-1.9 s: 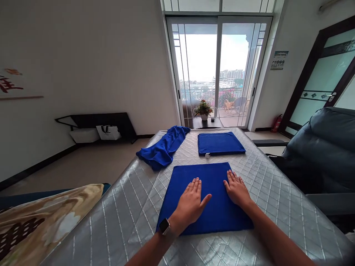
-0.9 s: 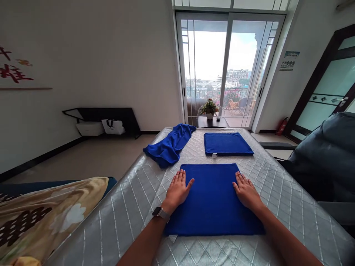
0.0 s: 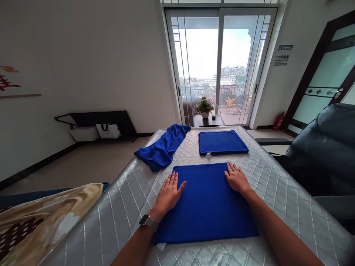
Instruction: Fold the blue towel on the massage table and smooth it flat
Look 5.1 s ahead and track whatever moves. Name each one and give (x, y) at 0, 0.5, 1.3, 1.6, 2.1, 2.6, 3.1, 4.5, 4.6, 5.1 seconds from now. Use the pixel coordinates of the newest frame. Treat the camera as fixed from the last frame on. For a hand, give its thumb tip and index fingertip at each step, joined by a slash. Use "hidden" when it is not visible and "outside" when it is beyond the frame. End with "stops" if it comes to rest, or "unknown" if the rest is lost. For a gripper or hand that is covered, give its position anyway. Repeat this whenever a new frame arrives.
left hand: (185, 184)/(177, 174) (219, 184)/(214, 172) (188, 173)/(181, 165) (188, 173)/(181, 166) (188, 173)/(181, 165) (188, 173)/(180, 165) (233, 174)/(229, 166) (194, 173)/(189, 165) stops

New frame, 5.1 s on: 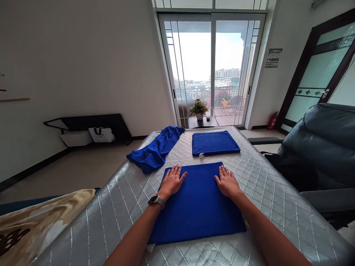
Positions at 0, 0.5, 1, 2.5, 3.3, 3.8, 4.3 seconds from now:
left hand: (185, 173)/(181, 166) (222, 179)/(219, 169) (190, 181)/(187, 172) (183, 182)/(177, 173) (190, 180)/(181, 172) (217, 190)/(211, 178) (177, 188)/(172, 177)

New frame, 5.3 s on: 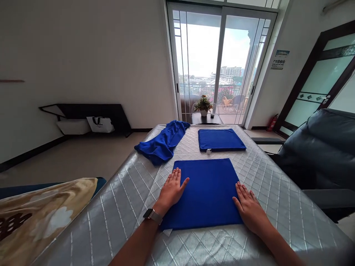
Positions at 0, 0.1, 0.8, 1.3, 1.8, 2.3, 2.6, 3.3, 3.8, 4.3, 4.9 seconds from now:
left hand: (188, 180)/(181, 170) (187, 180)/(181, 170) (236, 208)/(232, 188) (185, 207)/(180, 188) (185, 206)/(179, 188) (181, 206)/(179, 188) (207, 195)/(199, 181) (191, 178)/(184, 168) (189, 178)/(181, 168) (188, 178)/(181, 169) (209, 173)/(201, 165)
right hand: (234, 199)/(235, 185) (234, 198)/(235, 185) (234, 199)/(235, 185) (234, 200)/(235, 185) (231, 186)/(232, 174) (228, 179)/(229, 170) (228, 179)/(229, 169) (228, 179)/(229, 169) (227, 175)/(228, 166) (224, 168)/(226, 161) (224, 167)/(226, 160)

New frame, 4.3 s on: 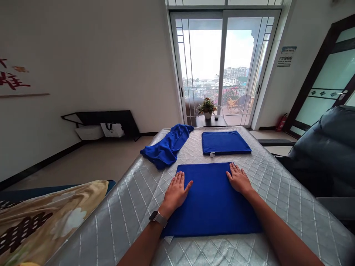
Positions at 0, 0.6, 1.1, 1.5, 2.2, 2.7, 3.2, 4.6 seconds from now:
left hand: (192, 183)/(184, 173) (212, 178)/(204, 169) (217, 174)/(212, 166) (191, 173)/(184, 166) (192, 173)/(185, 166) (192, 173)/(185, 165) (235, 186)/(230, 174) (193, 180)/(187, 171)

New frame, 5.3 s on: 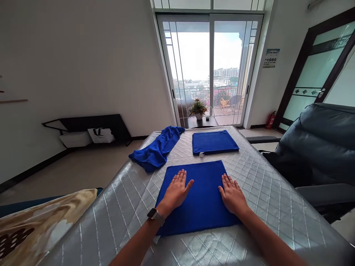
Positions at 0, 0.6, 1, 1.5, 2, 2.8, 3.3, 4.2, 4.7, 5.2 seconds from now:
folded blue towel: (197, 194) (197, 194) (197, 194) (197, 194) (197, 194) (197, 194) (197, 194) (196, 195) (197, 192) (212, 203)
left hand: (194, 183)/(188, 173) (208, 193)/(204, 180) (177, 197)/(172, 184) (178, 197)/(172, 183) (185, 197)/(179, 183) (189, 211)/(187, 192) (177, 215)/(174, 195) (168, 244)/(164, 232) (145, 233)/(155, 224) (141, 184)/(148, 173)
right hand: (220, 187)/(223, 176) (221, 188)/(223, 176) (222, 189)/(223, 177) (224, 198)/(226, 185) (224, 201)/(226, 187) (224, 201)/(226, 187) (225, 203)/(225, 188) (240, 218)/(233, 220) (246, 207)/(234, 202) unknown

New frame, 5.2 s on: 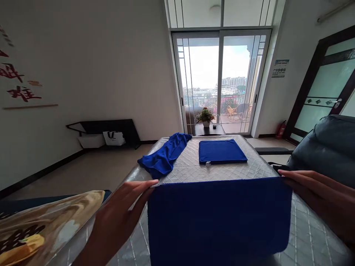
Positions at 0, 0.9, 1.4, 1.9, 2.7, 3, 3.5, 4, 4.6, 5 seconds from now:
folded blue towel: (220, 220) (221, 142) (220, 148) stops
crumpled blue towel: (165, 155) (165, 155) (165, 155) (165, 155) (165, 155) (165, 153) (162, 151) (172, 192) (189, 212) (201, 201)
left hand: (151, 194)/(157, 183) (202, 148)/(203, 148) (201, 159)/(203, 159) (201, 161)/(203, 162) (202, 164)/(201, 161) (167, 173)/(167, 171) (151, 152)/(152, 155) (222, 250)/(221, 245) (177, 193)/(179, 190) (174, 209)/(172, 214)

